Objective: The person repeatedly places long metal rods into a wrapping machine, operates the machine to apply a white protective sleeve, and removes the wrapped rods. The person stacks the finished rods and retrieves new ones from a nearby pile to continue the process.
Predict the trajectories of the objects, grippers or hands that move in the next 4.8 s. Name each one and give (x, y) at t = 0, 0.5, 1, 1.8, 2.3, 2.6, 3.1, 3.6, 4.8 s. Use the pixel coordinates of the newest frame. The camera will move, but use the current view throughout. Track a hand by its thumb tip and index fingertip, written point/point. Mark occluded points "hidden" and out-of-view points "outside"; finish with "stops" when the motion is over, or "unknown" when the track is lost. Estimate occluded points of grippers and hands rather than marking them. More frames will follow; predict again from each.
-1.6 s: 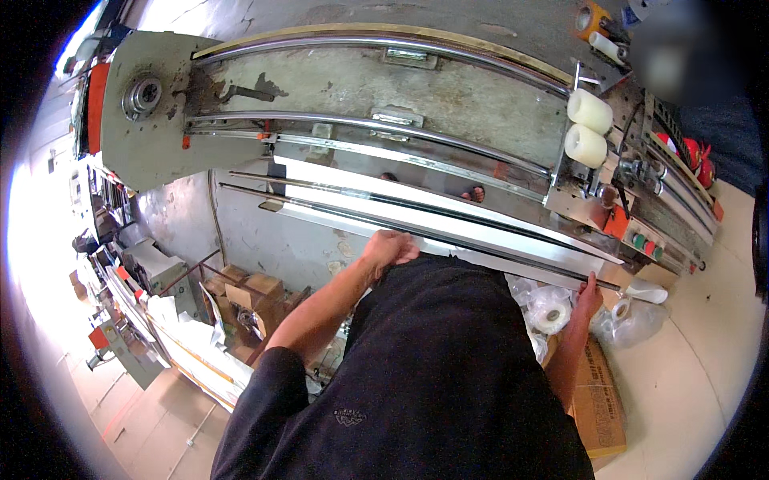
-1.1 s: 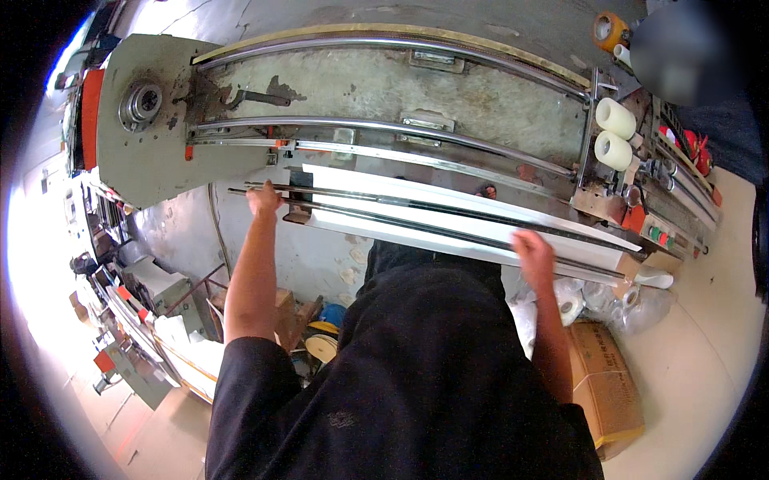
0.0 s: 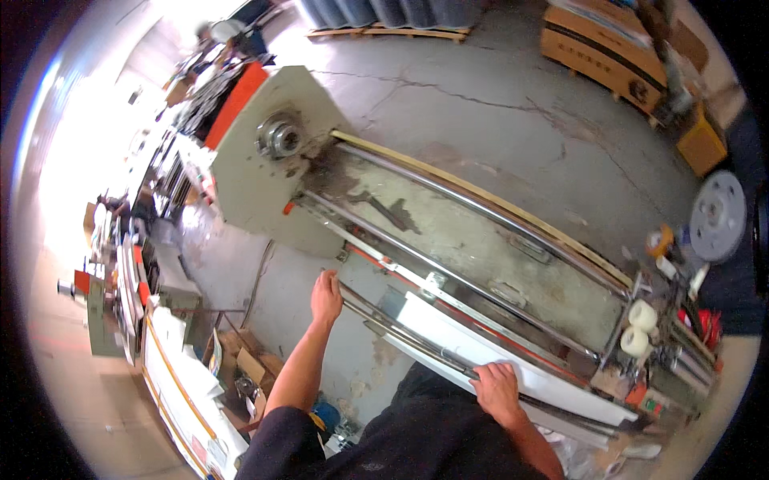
long dark metal rod: (463, 364) (619, 372) (635, 350) (636, 334) (638, 336) (637, 342) (632, 350) (633, 346) (636, 335)
left hand: (331, 277)/(331, 274) (442, 289)/(441, 282) (514, 263)/(511, 253) (559, 243)/(556, 231) (615, 287)/(607, 286) (574, 295)/(570, 293) (581, 337)/(576, 327) (625, 310)/(613, 294) (616, 326)/(621, 293)
right hand: (471, 380)/(477, 371) (609, 372)/(610, 372) (637, 352)/(640, 346) (632, 334)/(637, 326) (634, 335)/(641, 326) (632, 343)/(639, 333) (626, 354)/(634, 341) (628, 348)/(636, 337) (637, 336)/(643, 327)

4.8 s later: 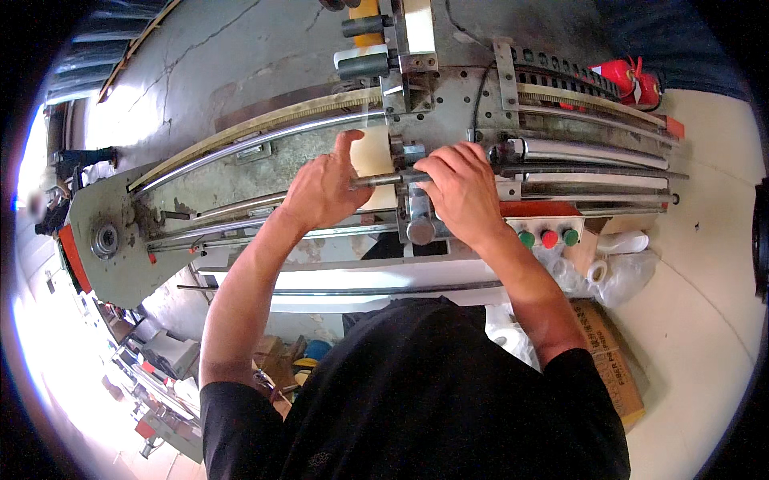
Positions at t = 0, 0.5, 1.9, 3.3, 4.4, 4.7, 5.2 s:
long dark metal rod: (439, 174) (443, 177) (448, 161) (426, 155) (237, 184) (190, 202) (181, 192)
left hand: (365, 191)/(357, 139) (365, 191)/(354, 133) (337, 186)/(330, 151) (398, 200)/(392, 150) (241, 209)/(230, 180) (191, 220)/(181, 197) (149, 230)/(134, 210)
right hand: (424, 183)/(422, 167) (427, 176)/(426, 168) (444, 165)/(442, 159) (492, 253)/(493, 233) (263, 278)/(259, 266) (210, 285)/(204, 274) (179, 295)/(167, 282)

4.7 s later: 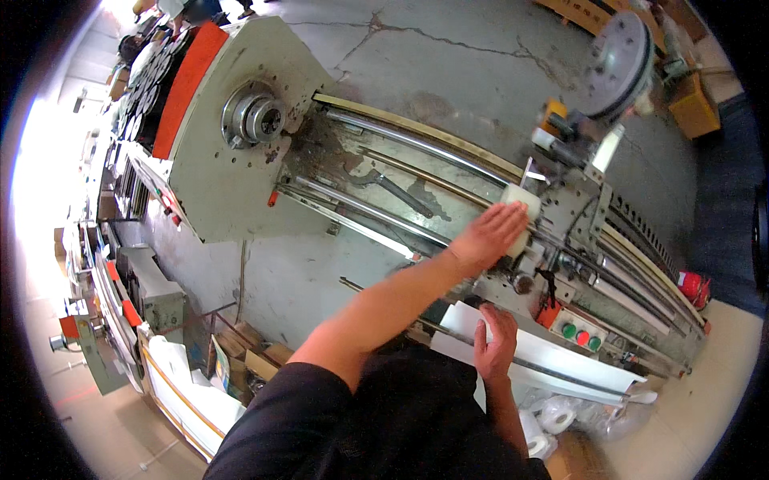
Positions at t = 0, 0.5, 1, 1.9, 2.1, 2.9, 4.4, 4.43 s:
long dark metal rod: (547, 238) (489, 199) (499, 212) (473, 199) (471, 198) (454, 189) stops
left hand: (504, 243)/(526, 218) (374, 185)/(395, 146) (366, 182)/(386, 150) (335, 156)/(342, 135) (325, 154)/(332, 133) (326, 154)/(333, 134) (308, 149)/(314, 133) (313, 150)/(319, 135)
right hand: (482, 324)/(484, 309) (452, 319)/(459, 296) (644, 285)/(654, 285) (641, 288)/(649, 283) (638, 287)/(648, 280) (623, 283)/(635, 273) (571, 257)/(587, 241) (568, 256)/(585, 240)

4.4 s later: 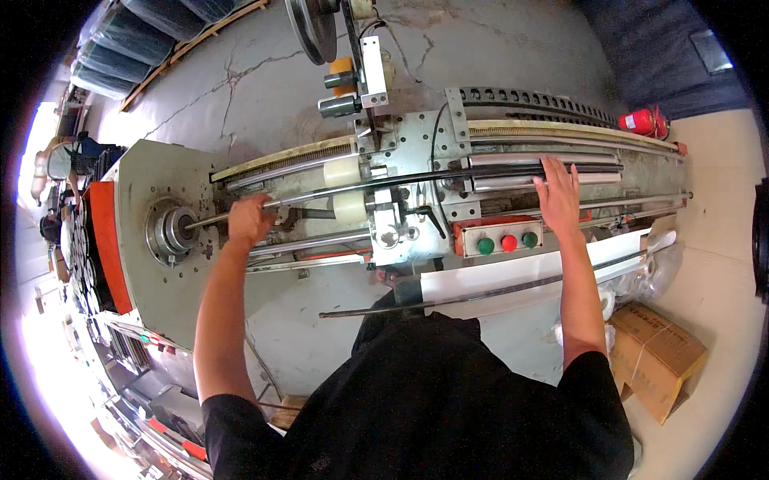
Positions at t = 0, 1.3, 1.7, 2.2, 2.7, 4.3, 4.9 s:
long dark metal rod: (411, 179) (389, 181) (377, 182) (353, 185) (336, 188) stops
left hand: (272, 218)/(268, 201) (250, 219)/(241, 212) (313, 211)/(306, 193) (294, 206)/(288, 199) (231, 221)/(225, 211) (228, 223)/(220, 212) (323, 211)/(317, 192)
right hand: (539, 179)/(546, 159) (478, 186)/(491, 161) (428, 194)/(440, 166) (371, 202)/(384, 172) (382, 198)/(391, 173) (365, 209)/(374, 180) (364, 209)/(373, 178)

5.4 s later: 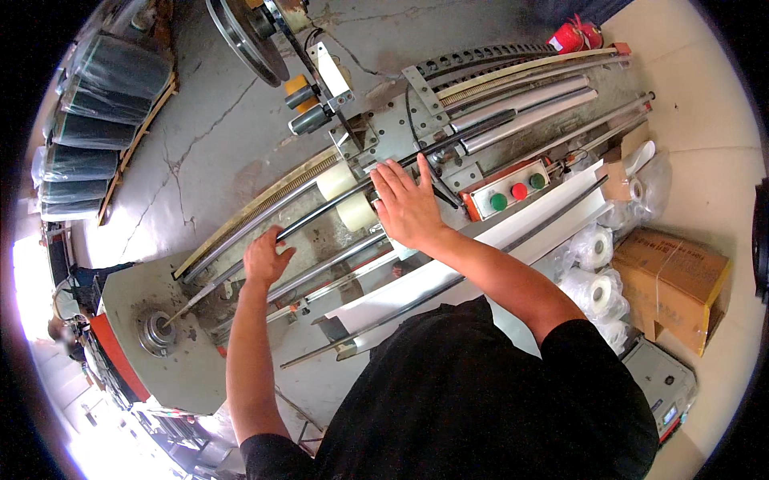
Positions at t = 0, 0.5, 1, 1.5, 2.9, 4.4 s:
long dark metal rod: (330, 204) (324, 206) (304, 219) (301, 222) (273, 241) (278, 235)
left hand: (291, 251)/(281, 234) (245, 279)/(234, 269) (331, 227)/(319, 209) (262, 263)/(251, 258) (300, 244)/(287, 227) (330, 223)/(319, 204)

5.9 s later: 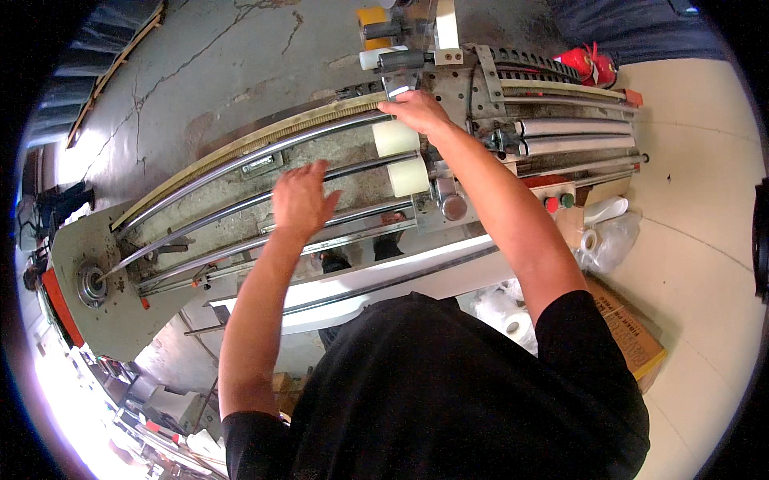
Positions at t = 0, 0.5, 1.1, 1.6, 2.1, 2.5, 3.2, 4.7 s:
long dark metal rod: (279, 192) (275, 194) (277, 187) (289, 180) (286, 186) (281, 182) (275, 192) (254, 210)
small white tape roll: hidden hidden hidden hidden (461, 200) (460, 225) (399, 172) (412, 180)
left hand: (335, 191)/(323, 165) (377, 190)/(372, 159) (377, 184)/(368, 152) (375, 184)/(366, 149) (385, 160)/(364, 114) (387, 152)/(367, 119) (394, 157)/(385, 148) (384, 163)/(368, 159)
right hand: (379, 105)/(394, 114) (418, 117)/(410, 127) (430, 223)/(419, 230) (466, 213)/(461, 196) (459, 204)/(449, 187) (454, 232)/(467, 221) (399, 184)/(419, 173) (442, 172)/(424, 181)

